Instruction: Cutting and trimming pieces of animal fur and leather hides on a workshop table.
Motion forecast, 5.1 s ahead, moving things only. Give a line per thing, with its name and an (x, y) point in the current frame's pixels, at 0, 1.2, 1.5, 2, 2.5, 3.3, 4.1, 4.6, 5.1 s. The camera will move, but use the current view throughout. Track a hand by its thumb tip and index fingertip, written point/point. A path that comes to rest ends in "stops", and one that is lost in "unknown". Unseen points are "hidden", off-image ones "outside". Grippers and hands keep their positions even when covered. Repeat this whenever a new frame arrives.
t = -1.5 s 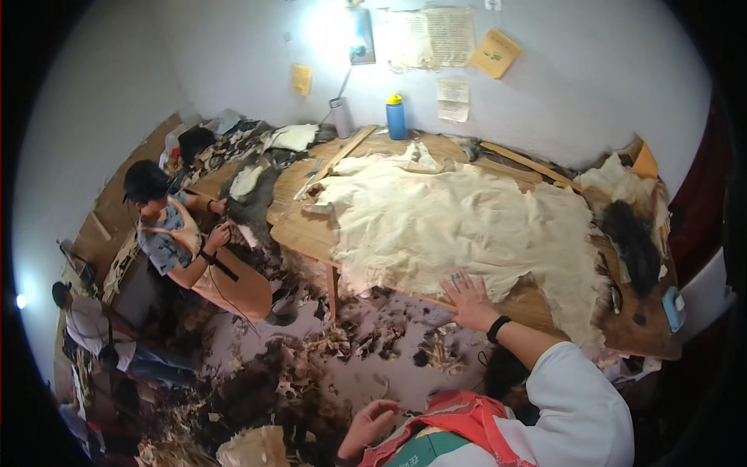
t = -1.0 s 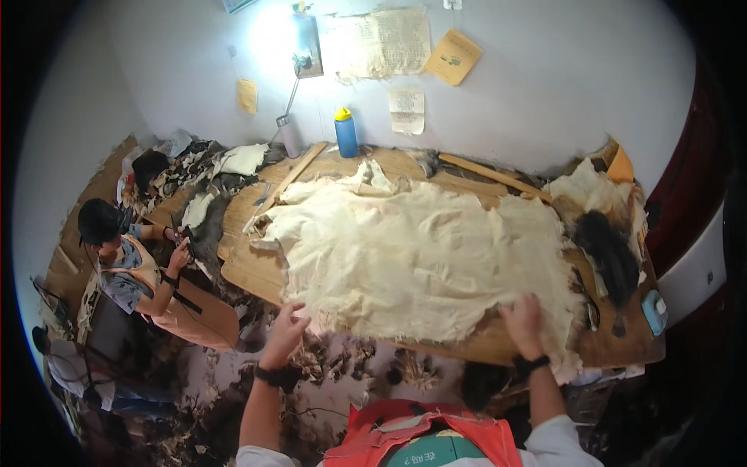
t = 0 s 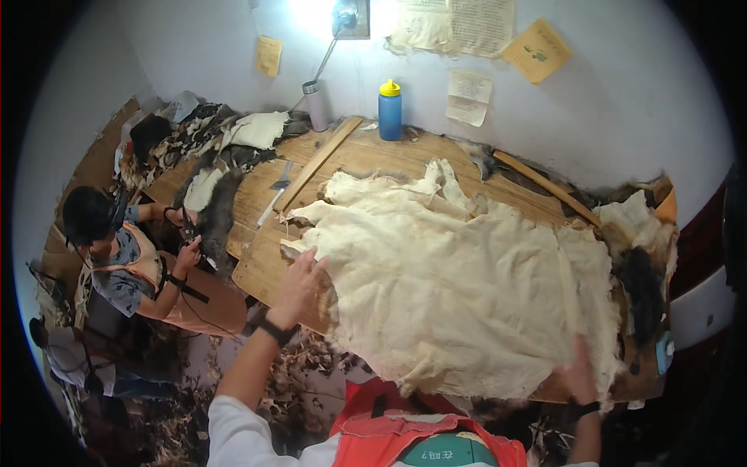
large cream animal hide: (455, 292) (431, 288) (430, 277) (450, 295) (447, 293) (425, 302) (421, 295) (406, 306) (409, 285)
left hand: (314, 279)/(318, 263) (316, 344)/(323, 298) (325, 323)/(325, 285) (324, 317)/(320, 276) (308, 304)/(300, 269) (308, 315)/(301, 280) (319, 333)/(331, 311) (313, 344)/(332, 329) (319, 338)/(336, 321)
right hand: (556, 371)/(579, 337) (437, 380)/(440, 347) (398, 354)/(396, 317) (514, 250)/(531, 237) (524, 234)/(536, 240) (477, 222)/(486, 216) (456, 191)/(472, 190) (442, 178)/(445, 174) (393, 182)/(405, 182)

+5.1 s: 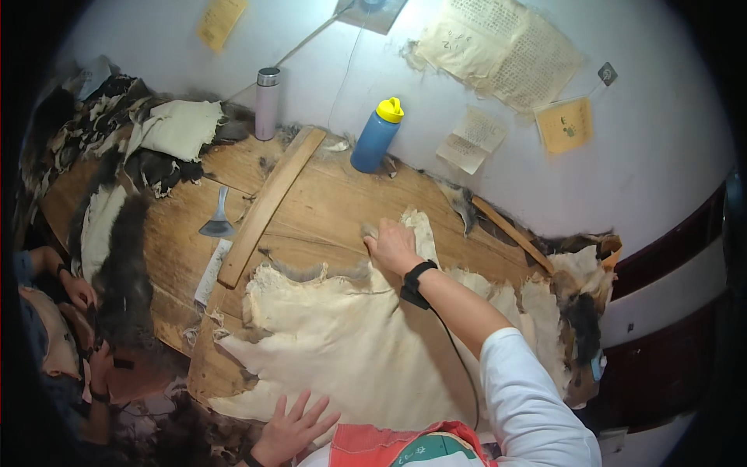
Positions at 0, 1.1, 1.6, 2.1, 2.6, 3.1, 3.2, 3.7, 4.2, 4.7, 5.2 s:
large cream animal hide: (391, 350) (411, 334) (408, 354) (417, 349) (412, 347) (446, 353) (446, 353) (429, 346) (417, 340) (407, 333) (407, 323)
left hand: (317, 432)/(335, 414) (398, 373)/(390, 335) (291, 261)/(273, 255) (289, 247)/(273, 255) (346, 249)/(327, 259) (344, 256)/(335, 226) (348, 308)/(341, 268) (368, 294)/(351, 251) (286, 324)/(265, 289) (316, 394)/(328, 385) (322, 391)/(325, 387)
right hand: (373, 232)/(385, 231) (457, 381)/(466, 351) (484, 382)/(498, 355) (486, 385)/(500, 355) (484, 384)/(500, 356) (487, 384)/(502, 357) (496, 377)/(514, 351) (499, 336)/(515, 315) (486, 388)/(501, 356) (391, 346)/(398, 312) (331, 332)/(365, 286)

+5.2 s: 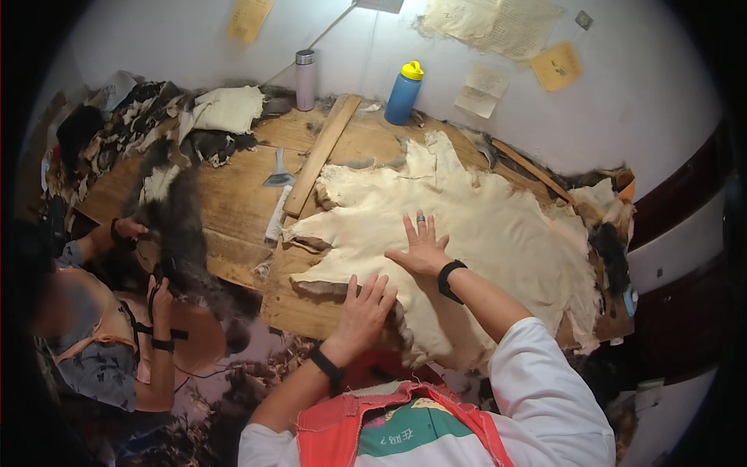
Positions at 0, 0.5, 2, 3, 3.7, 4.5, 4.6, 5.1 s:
large cream animal hide: (449, 245) (450, 251) (485, 255) (502, 253) (520, 263) (520, 263) (521, 259) (501, 253)
left hand: (385, 301)/(387, 295) (376, 282)/(374, 286) (419, 274)/(420, 250) (405, 215)/(378, 187) (466, 361)/(478, 327) (423, 366)/(434, 345) (427, 358)/(439, 340) (426, 262)/(428, 256)
right hand: (385, 257)/(409, 217) (354, 248)/(380, 210) (409, 247)/(421, 223) (533, 264)/(542, 243) (530, 321)/(539, 301) (591, 303)/(592, 294) (598, 301)/(600, 294) (593, 314)/(595, 307)

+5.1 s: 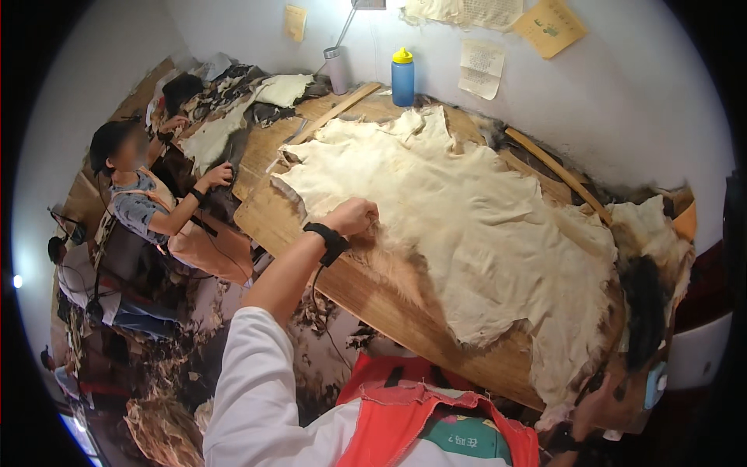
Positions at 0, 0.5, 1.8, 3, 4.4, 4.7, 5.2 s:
large cream animal hide: (455, 233) (434, 234) (422, 230) (420, 221) (397, 208) stops
large black-handled scissors: (598, 376) (520, 378) (366, 354) (445, 264) (385, 274) (383, 287) (418, 257)
small hide trimming: hidden hidden hidden hidden (331, 278) (353, 347) hidden
left hand: (368, 218)/(376, 214) (340, 282)/(347, 281) (367, 326)/(377, 323) (333, 248)/(335, 248) (325, 276)/(325, 274) (346, 329)/(348, 330) (384, 319)/(370, 288)
right hand: (592, 380)/(600, 372) (507, 388)/(521, 386) (375, 367)/(372, 378) (456, 298)/(476, 266) (405, 285)/(400, 265) (408, 301)/(409, 282) (438, 277)/(447, 261)

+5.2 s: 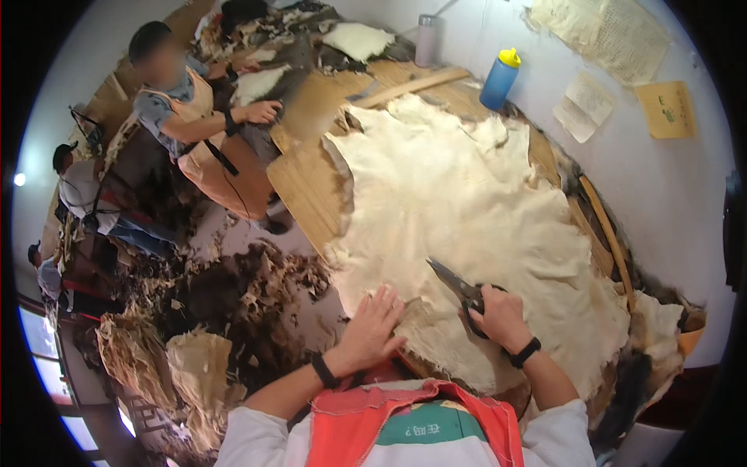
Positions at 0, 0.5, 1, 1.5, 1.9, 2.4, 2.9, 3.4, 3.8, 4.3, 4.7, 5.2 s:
large cream animal hide: (455, 233) (451, 214) (460, 224) (480, 253) (480, 253) (480, 253) (480, 253) (480, 253) (462, 274) (464, 284) (471, 282) (475, 277)
large black-handled scissors: (467, 294) (470, 304) (471, 295) (475, 286) (565, 320) (574, 364) (571, 209) (557, 201) (488, 272) (505, 301) (496, 316) (491, 284)
left hand: (405, 338)/(401, 302) (430, 328)/(415, 329) (411, 323)/(398, 328) (406, 234)/(402, 197) (402, 216)/(398, 183) (434, 269)/(441, 233) (494, 243)/(492, 242) (508, 196)/(504, 197) (506, 207)/(505, 188) (440, 201)/(453, 206) (496, 232)/(492, 240) (490, 240)/(485, 248)
right hand: (472, 312)/(486, 299) (471, 315)/(484, 299) (475, 310)/(490, 294) (468, 299)/(484, 295) (555, 324)/(561, 327) (566, 370)/(574, 376) (565, 217)/(573, 219) (558, 211)/(562, 207) (503, 278)/(504, 274) (508, 314)/(517, 300) (497, 321)/(479, 331) (502, 277)/(473, 300)

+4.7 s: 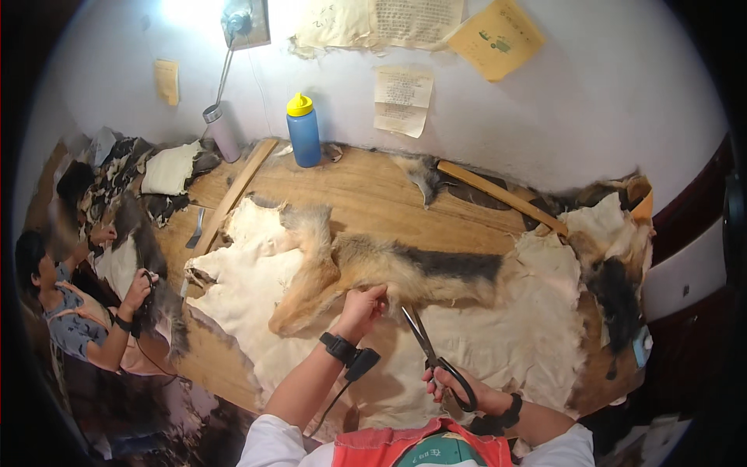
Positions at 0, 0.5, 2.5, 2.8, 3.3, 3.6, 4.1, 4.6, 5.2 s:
large cream animal hide: (397, 327) (395, 325) (354, 326) (347, 318) (376, 325) (373, 305) (381, 304) stops
large black-handled scissors: (433, 361) (409, 338) (378, 297) (384, 286) (463, 280) (497, 200) (464, 240) (507, 297) (559, 346)
small tan fur scrap: hidden hidden (324, 303) (354, 323) (401, 377) stops
left hand: (382, 284)/(384, 293) (381, 298)/(382, 308) (324, 306)/(318, 303) (350, 326)/(358, 323) (305, 302)/(289, 306) (290, 175)/(306, 170) (334, 284)/(312, 238) (349, 273)/(331, 229) (327, 330)/(322, 293)
right hand: (435, 368)/(429, 379) (414, 328)/(403, 361) (382, 303)/(400, 312) (384, 310)/(398, 301) (480, 287)/(478, 274) (490, 214)/(500, 210) (465, 249)/(475, 239) (511, 314)/(519, 302) (550, 355)/(565, 352)

